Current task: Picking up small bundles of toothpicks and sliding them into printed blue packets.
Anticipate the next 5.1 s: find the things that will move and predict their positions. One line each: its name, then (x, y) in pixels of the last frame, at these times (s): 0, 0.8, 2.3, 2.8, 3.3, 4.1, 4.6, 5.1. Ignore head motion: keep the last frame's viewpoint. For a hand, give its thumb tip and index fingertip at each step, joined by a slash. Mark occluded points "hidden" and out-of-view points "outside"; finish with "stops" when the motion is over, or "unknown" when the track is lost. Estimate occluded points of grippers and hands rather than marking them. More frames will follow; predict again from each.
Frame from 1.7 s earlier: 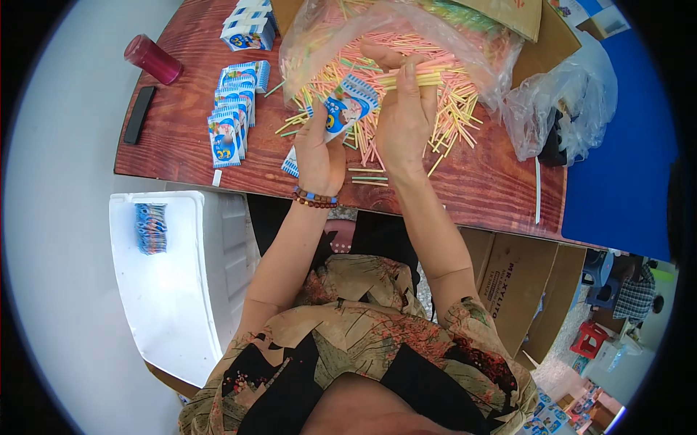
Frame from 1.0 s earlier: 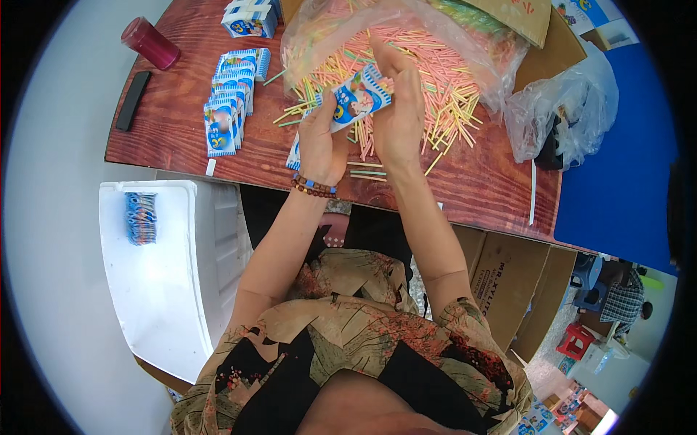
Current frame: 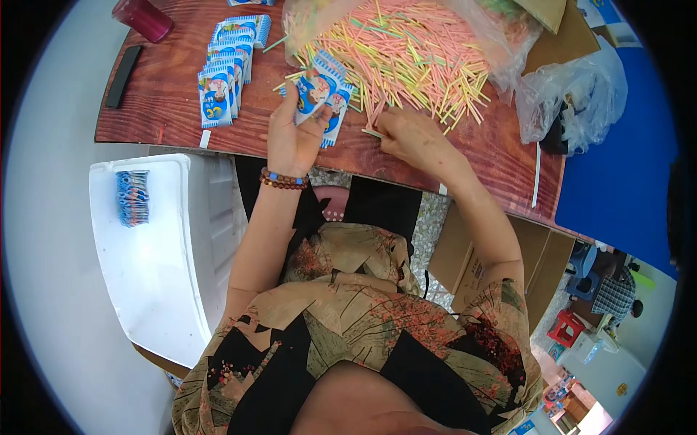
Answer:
blue printed packet: (317, 85) (339, 82) (286, 58) (251, 79) (217, 111) stops
blue printed packet: (337, 113) (337, 113) (337, 113) (337, 113) (337, 113) (314, 98) (318, 93) (318, 104)
few green and yellow toothpicks: (374, 133) (385, 40) hidden hidden hidden hidden hidden hidden
left hand: (286, 85)/(306, 79) (310, 79)/(328, 75) (278, 69)/(286, 52) (242, 90)/(247, 72) (219, 138)/(198, 127) (301, 114)/(282, 106) (293, 97)/(289, 90) (298, 96)/(303, 89)
right hand: (388, 137)/(390, 129) (380, 53)/(382, 58) (319, 37)/(308, 32) (267, 68)/(264, 65) (229, 92)/(233, 91) (336, 74)/(338, 69) (348, 76)/(344, 69) (337, 99)/(331, 94)

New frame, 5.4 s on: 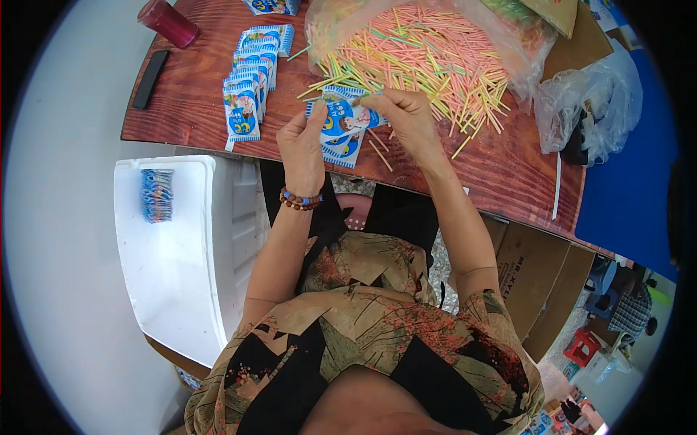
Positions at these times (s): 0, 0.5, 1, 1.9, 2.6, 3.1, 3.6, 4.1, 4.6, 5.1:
blue printed packet: (345, 115) (352, 119) (337, 119) (348, 89) (368, 87) (372, 87) (382, 75) (389, 52) (335, 46) (238, 110)
bundle of yellow and pink toothpicks: hidden hidden hidden (428, 40) (448, 48) (425, 50) (427, 57) (428, 32) hidden hidden
left hand: (317, 106)/(328, 104) (323, 108)/(338, 109) (304, 116)/(318, 113) (319, 91)/(334, 89) (338, 87)/(351, 91) (344, 83)/(357, 81) (355, 71)/(369, 70) (364, 55)/(381, 47) (315, 51)/(342, 35) (224, 147)/(212, 138)
right hand: (366, 106)/(361, 102) (364, 144)/(356, 121) (388, 64)/(392, 55) (420, 32)/(410, 33) (448, 41)/(434, 35) (421, 47)/(397, 38) (418, 49)/(401, 29) (426, 32)/(411, 12) (371, 51)/(375, 27) (253, 96)/(256, 101)

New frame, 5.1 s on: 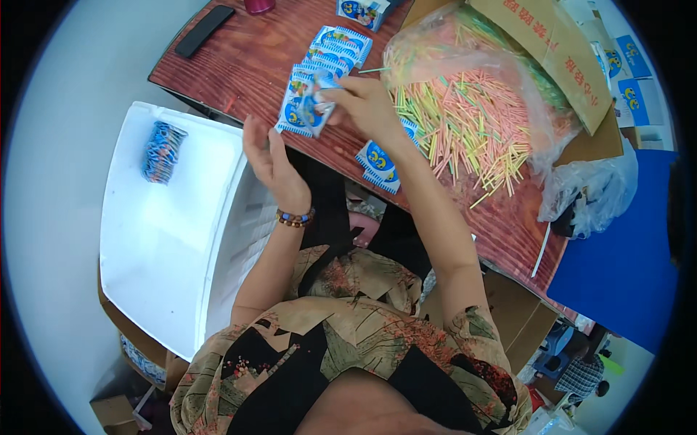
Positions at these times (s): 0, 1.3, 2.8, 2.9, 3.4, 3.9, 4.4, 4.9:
blue printed packet: (317, 100) (298, 111) stops
blue printed packet: (382, 156) (399, 130) (398, 137) (400, 137) (398, 137) (395, 136) (394, 136) (426, 126)
left hand: (281, 130)/(268, 115) (381, 127)/(383, 118) (365, 128)/(377, 136) (366, 129)/(378, 137) unknown
right hand: (330, 93)/(326, 98) (417, 135)/(413, 133) (469, 142)/(474, 135) (470, 141)/(477, 132) (474, 133)/(479, 126) (475, 127)/(479, 118) (481, 117)/(485, 109) (489, 102)/(475, 99)

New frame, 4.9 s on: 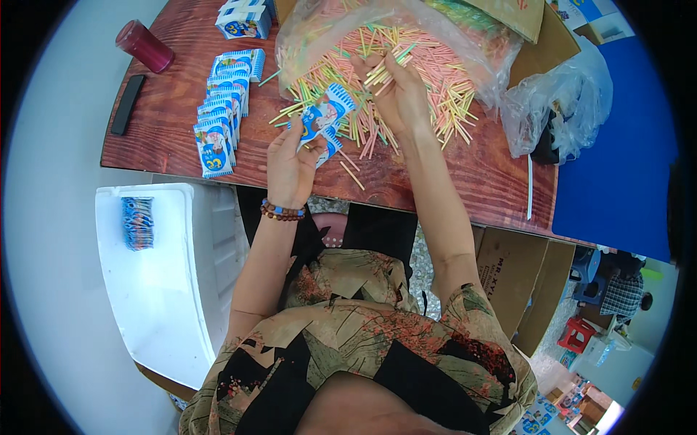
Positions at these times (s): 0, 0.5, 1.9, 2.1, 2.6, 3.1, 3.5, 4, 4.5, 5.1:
blue printed packet: (325, 113) (328, 112) (318, 101) (304, 105) (303, 113) (299, 122) (282, 124) (249, 121) (219, 155) (222, 138)
blue printed packet: (329, 146) (329, 146) (329, 146) (329, 146) (329, 146) (329, 146) (329, 146) (329, 146) (329, 146) (298, 150)
left hand: (293, 120)/(308, 123) (297, 119)/(315, 116) (295, 107)/(309, 94) (282, 114)/(296, 100) (277, 121)/(294, 107) (272, 125)/(286, 114) (260, 129)/(272, 119) (243, 138)/(244, 123) (231, 162)/(191, 158) (244, 143)/(197, 134)
right hand: (393, 54)/(376, 59) (396, 67)/(383, 58) (361, 71)/(346, 54) (395, 94)/(393, 92) (409, 96)/(415, 94) (333, 91)/(342, 86) (302, 103)/(306, 96) (260, 121)/(261, 114) (230, 141)/(233, 126) (323, 135)/(335, 123)

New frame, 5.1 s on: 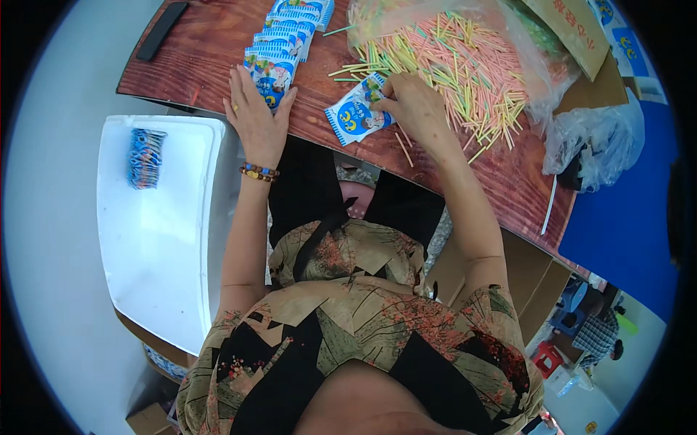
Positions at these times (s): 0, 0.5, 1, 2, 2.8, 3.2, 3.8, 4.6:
blue printed packet: (360, 110) (360, 95) (370, 110) (373, 105) (367, 103) (362, 102) (380, 93) (390, 92)
bundle of multicoloured toothpicks: hidden hidden hidden hidden hidden (484, 54) (476, 62) (458, 77)
left hand: (292, 91)/(242, 70) (364, 101)/(345, 79) (367, 106)/(369, 99) (353, 97)/(364, 100) (349, 100)/(361, 103) (342, 100)/(355, 101) (361, 90)/(375, 92) (377, 85)/(394, 88)
right hand: (379, 102)/(393, 94) (401, 90)/(400, 76) (397, 109)/(391, 104) (422, 113)/(419, 98) (475, 71)/(487, 63) (484, 65)/(488, 63) (476, 55)/(464, 50) (458, 70)/(437, 53)

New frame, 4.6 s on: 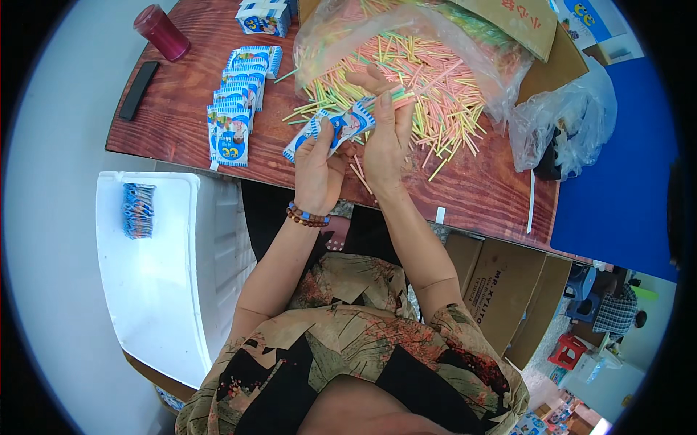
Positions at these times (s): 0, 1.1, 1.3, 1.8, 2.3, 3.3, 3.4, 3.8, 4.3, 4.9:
blue printed packet: (341, 126) (345, 111) (343, 111) (326, 119) (332, 117) (358, 136) (353, 134) (315, 126) (309, 135) (267, 147)
bundle of multicoloured toothpicks: (392, 99) (370, 98) hidden hidden hidden hidden hidden hidden hidden hidden
long pink toothpick: hidden (388, 91) (396, 87) (576, 163) hidden hidden hidden hidden hidden hidden
yellow toothpick: hidden hidden hidden hidden hidden (409, 113) (384, 113) hidden hidden hidden
pink toothpick: hidden (391, 197) (391, 197) (391, 197) (391, 197) (391, 197) (391, 197) (391, 197) (366, 158) hidden
left hand: (325, 123)/(341, 122) (324, 111)/(341, 104) (322, 113)/(339, 107) (313, 120)/(328, 117) (312, 121)/(327, 120) (335, 132)/(354, 130) (330, 133)/(349, 129) (295, 133)/(310, 123) (285, 145)/(300, 131) (254, 158)/(262, 145)
right hand: (389, 92)/(369, 81) (398, 78)/(364, 62) (430, 66)/(395, 46) (590, 164)/(584, 144) (511, 122)/(511, 121) (415, 118)/(419, 101) (396, 117)/(396, 103) (387, 139)/(380, 130) (373, 161)/(372, 146) (262, 129)/(257, 107)

